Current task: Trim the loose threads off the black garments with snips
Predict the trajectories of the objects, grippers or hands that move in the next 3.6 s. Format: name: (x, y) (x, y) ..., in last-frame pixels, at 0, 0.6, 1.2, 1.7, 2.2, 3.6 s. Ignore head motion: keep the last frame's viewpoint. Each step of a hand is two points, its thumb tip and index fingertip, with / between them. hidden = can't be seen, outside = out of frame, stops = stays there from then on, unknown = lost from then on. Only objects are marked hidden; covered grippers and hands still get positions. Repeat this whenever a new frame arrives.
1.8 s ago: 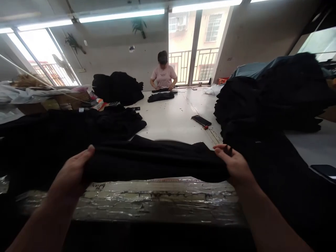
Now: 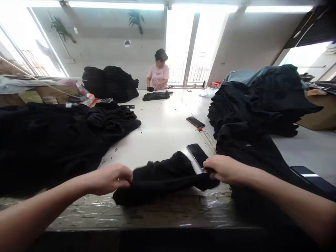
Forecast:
black garment: (164, 179) (160, 124) (164, 183) (164, 181) (161, 184) (162, 189)
small thread snips: (207, 170) (214, 124) (179, 141) (190, 144) (172, 151) (169, 155)
left hand: (131, 164)/(129, 162) (116, 124)/(112, 123) (154, 152)/(151, 154) (150, 147)/(148, 159) (157, 154)/(156, 160) (155, 155)/(155, 161)
right hand: (199, 156)/(209, 163) (208, 125)/(209, 124) (177, 144)/(180, 143) (187, 144)/(188, 146) (169, 153)/(169, 152) (166, 157)/(166, 158)

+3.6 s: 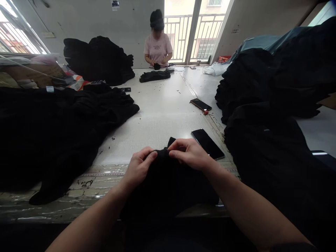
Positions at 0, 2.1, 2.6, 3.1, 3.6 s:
black garment: (165, 189) outside (287, 173) (284, 172) (270, 167)
small thread snips: (172, 148) hidden outside (261, 119) (259, 119)
left hand: (156, 149)/(156, 155) (308, 49)/(293, 39) (275, 127)/(277, 119) (266, 135)/(261, 125) (249, 108)/(248, 106)

